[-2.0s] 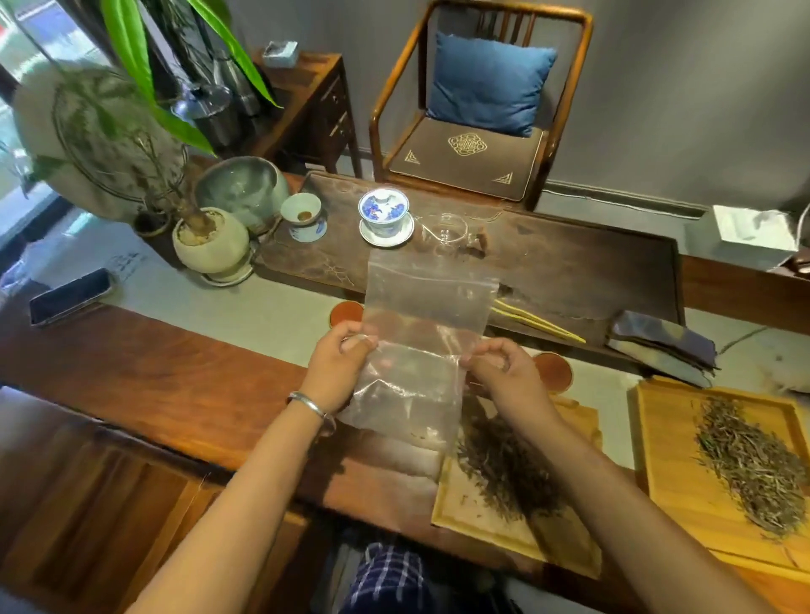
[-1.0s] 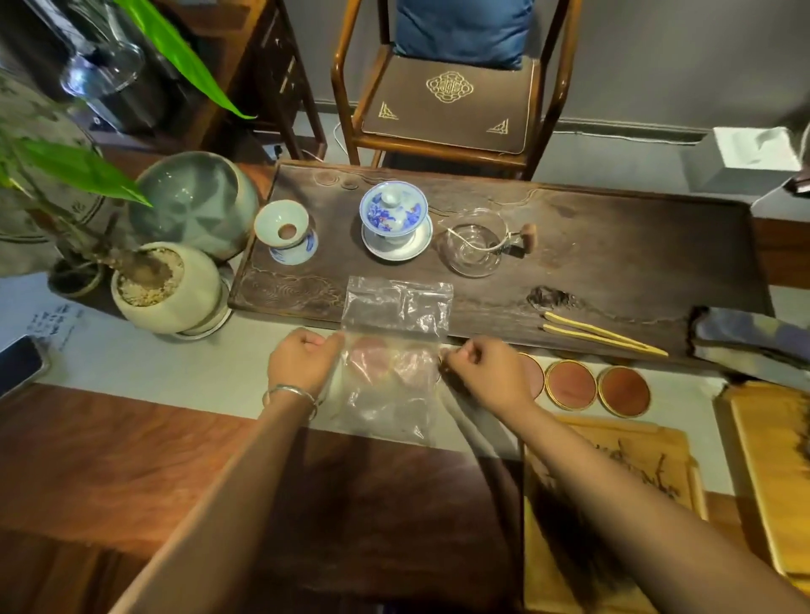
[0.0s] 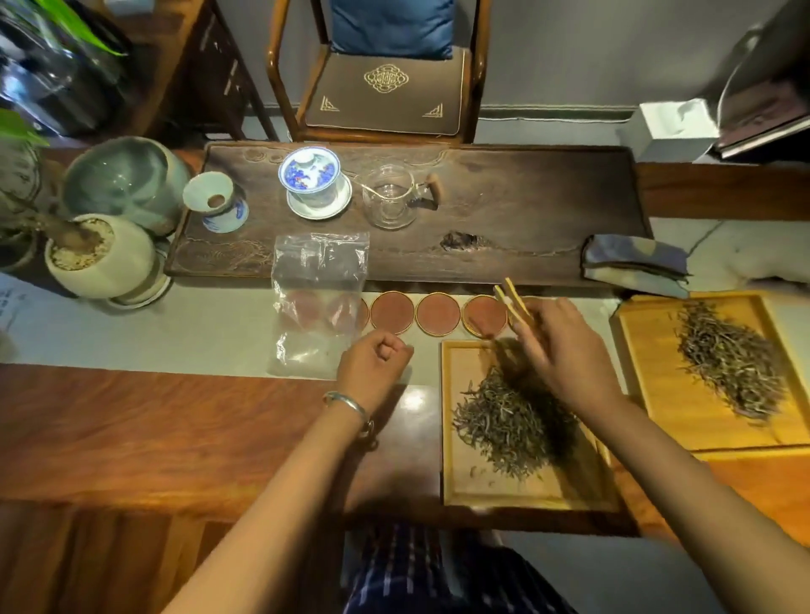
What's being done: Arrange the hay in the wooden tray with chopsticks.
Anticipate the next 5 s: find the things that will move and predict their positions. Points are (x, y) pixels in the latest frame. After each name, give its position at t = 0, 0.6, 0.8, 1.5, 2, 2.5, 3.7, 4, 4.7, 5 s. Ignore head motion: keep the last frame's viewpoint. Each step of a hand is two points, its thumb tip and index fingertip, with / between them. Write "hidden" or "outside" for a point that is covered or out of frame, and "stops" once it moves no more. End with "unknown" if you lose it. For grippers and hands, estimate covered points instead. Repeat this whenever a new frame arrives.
bamboo tongs (chopsticks): (521, 311) (538, 465) (549, 446) (514, 453) (513, 467) (503, 466) (495, 477) (498, 485) (548, 498) (539, 478)
left hand: (410, 349)/(406, 355) (443, 443)/(448, 435) (439, 444)/(448, 440) (443, 444)/(450, 436) stops
right hand: (518, 324)/(526, 311) (537, 485)/(542, 463) (543, 464)/(551, 444) (510, 469)/(519, 452) (512, 481)/(519, 467) (501, 480)/(508, 467) (494, 491)/(500, 469) (497, 499)/(501, 480) (544, 514)/(551, 492) (535, 494)/(543, 476)

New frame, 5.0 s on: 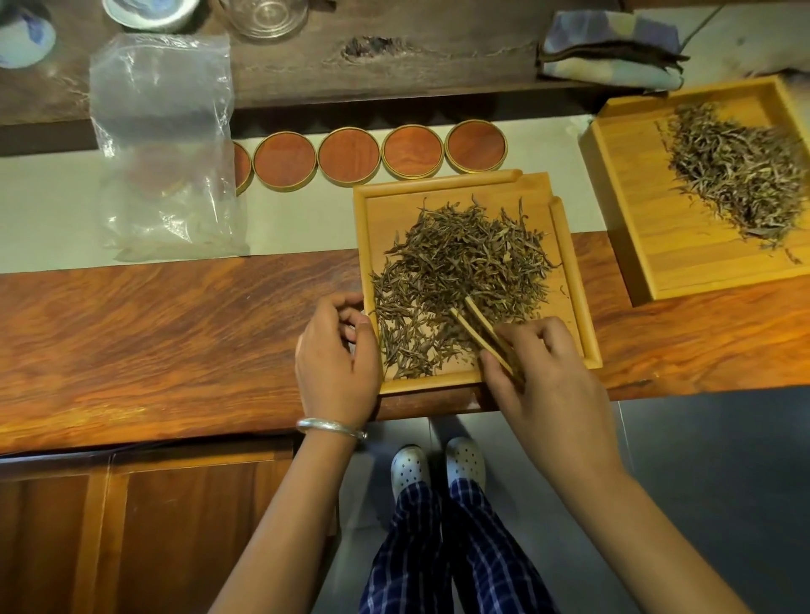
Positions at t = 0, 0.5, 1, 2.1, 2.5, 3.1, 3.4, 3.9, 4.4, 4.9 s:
bamboo tongs (chopsticks): (492, 339) (499, 338) (486, 330) (507, 366) (540, 362) (517, 281) (546, 322) (528, 316) (525, 318) (540, 362)
right hand: (485, 355)/(496, 333) (495, 353)/(505, 329) (481, 348)/(492, 325) (504, 389)/(509, 360) (532, 384)/(542, 355) (513, 289)/(525, 263) (538, 332)/(552, 308) (522, 327)/(534, 307) (517, 329)/(528, 306) (534, 379)/(544, 353)

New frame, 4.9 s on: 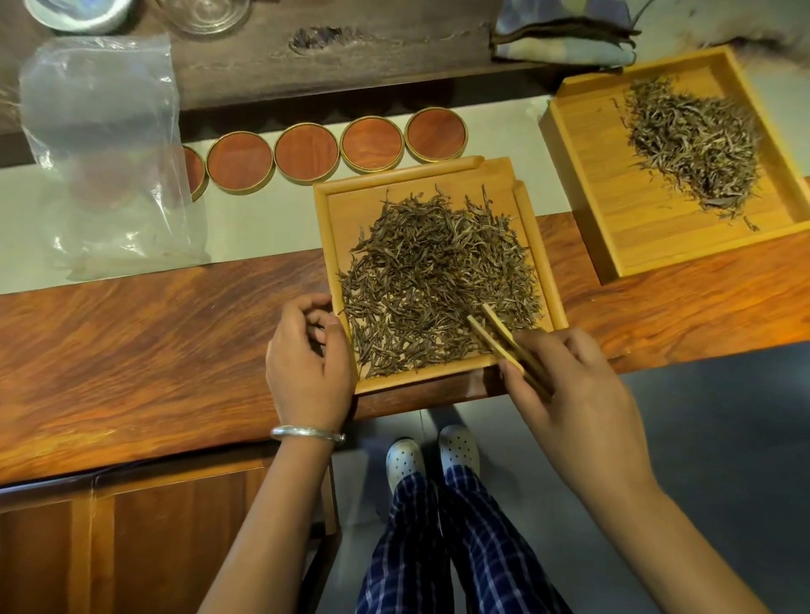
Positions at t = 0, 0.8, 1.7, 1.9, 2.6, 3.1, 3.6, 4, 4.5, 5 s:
bamboo tongs (chopsticks): (511, 348) (500, 364) (476, 340) (484, 334) (441, 279) (433, 297) (398, 245) (393, 247) (424, 282) (405, 297)
pile of dried hay strands: (434, 280) (438, 281) (434, 280) (433, 280) (413, 274) (418, 272) (394, 274) (391, 274) (410, 264) (415, 262)
right hand: (506, 366)/(515, 339) (494, 382)/(506, 360) (470, 350)/(481, 329) (479, 348)/(489, 326) (435, 290)/(446, 270) (429, 308)/(440, 289) (394, 251)/(407, 232) (387, 253)/(401, 234) (416, 299)/(426, 277) (399, 311)/(407, 289)

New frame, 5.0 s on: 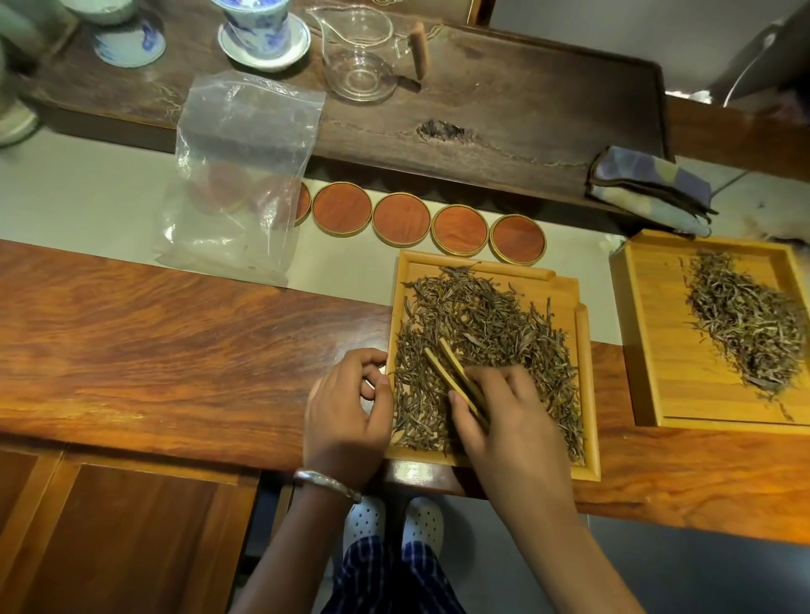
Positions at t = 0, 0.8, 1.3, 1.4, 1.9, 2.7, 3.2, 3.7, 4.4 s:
bamboo tongs (chopsticks): (459, 382) (480, 334) (453, 310) (449, 305) (444, 360) (543, 356) (514, 342) (525, 335) (564, 384)
pile of dried hay strands: (478, 353) (460, 353) (447, 355) (447, 356) (473, 336) (476, 362) (475, 361) (477, 361) (482, 363)
right hand: (451, 394)/(462, 374) (474, 343)/(486, 323) (448, 312)/(462, 296) (444, 307)/(459, 293) (437, 374)/(447, 350) (536, 368)/(549, 347) (510, 348)/(521, 329) (518, 339)/(530, 322) (555, 398)/(568, 378)

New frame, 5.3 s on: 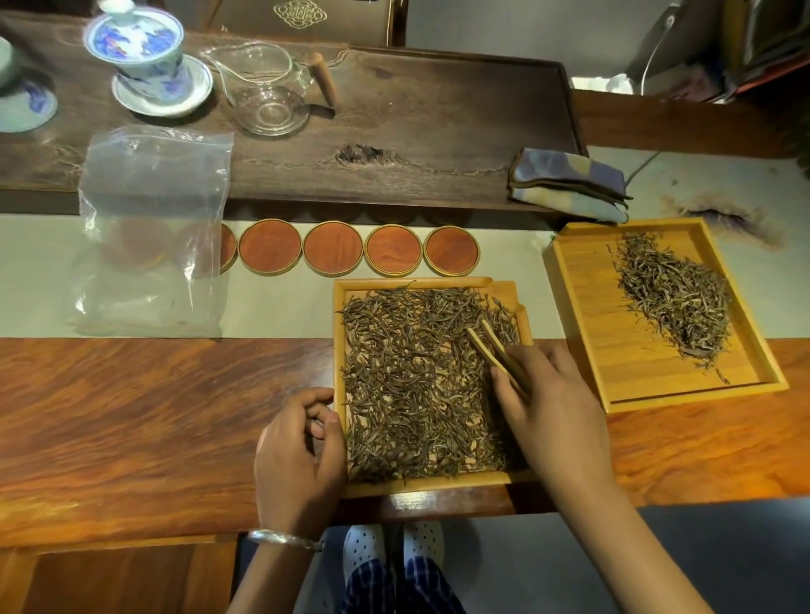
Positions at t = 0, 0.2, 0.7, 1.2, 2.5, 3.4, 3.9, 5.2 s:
bamboo tongs (chopsticks): (501, 360) (502, 389) (498, 345) (496, 363) (491, 376) (477, 394) (507, 400) (498, 367)
right hand: (496, 372)/(509, 351) (496, 403)/(507, 381) (493, 351)/(506, 336) (491, 372)/(502, 355) (485, 389)/(496, 367) (472, 405)/(481, 382) (502, 414)/(512, 389) (492, 374)/(506, 354)

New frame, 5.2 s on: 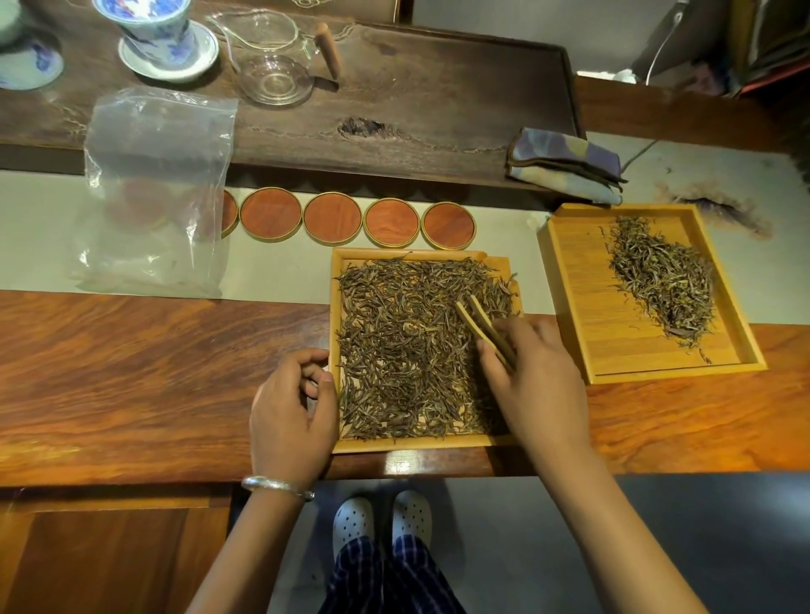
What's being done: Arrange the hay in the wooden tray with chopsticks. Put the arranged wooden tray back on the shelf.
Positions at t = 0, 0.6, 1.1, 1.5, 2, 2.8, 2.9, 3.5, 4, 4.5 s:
bamboo tongs (chopsticks): (489, 335) (485, 350) (427, 195) (391, 152) (401, 153) stops
shallow square wooden tray: (429, 348) (429, 348) (429, 348) (429, 348) (429, 348) (436, 340) (434, 339) (344, 216) outside hidden
pile of dried hay strands: (423, 348) (424, 347) (429, 347) (429, 347) (429, 347) (436, 338) (434, 338) (344, 213) outside hidden
left hand: (325, 374)/(330, 356) (324, 374)/(329, 355) (315, 319)/(318, 303) (325, 310)/(336, 303) (321, 321)/(333, 314) (332, 356)/(338, 326) (327, 353)/(336, 324) (86, 236)/(107, 186) unknown
right hand: (482, 340)/(497, 323) (481, 362)/(490, 340) (429, 210)/(427, 185) (387, 158)/(377, 145) (503, 209)/(499, 182) (536, 347)/(525, 339) (536, 346)/(525, 337) (551, 197)/(524, 198) (241, 44)/(211, 87) unknown

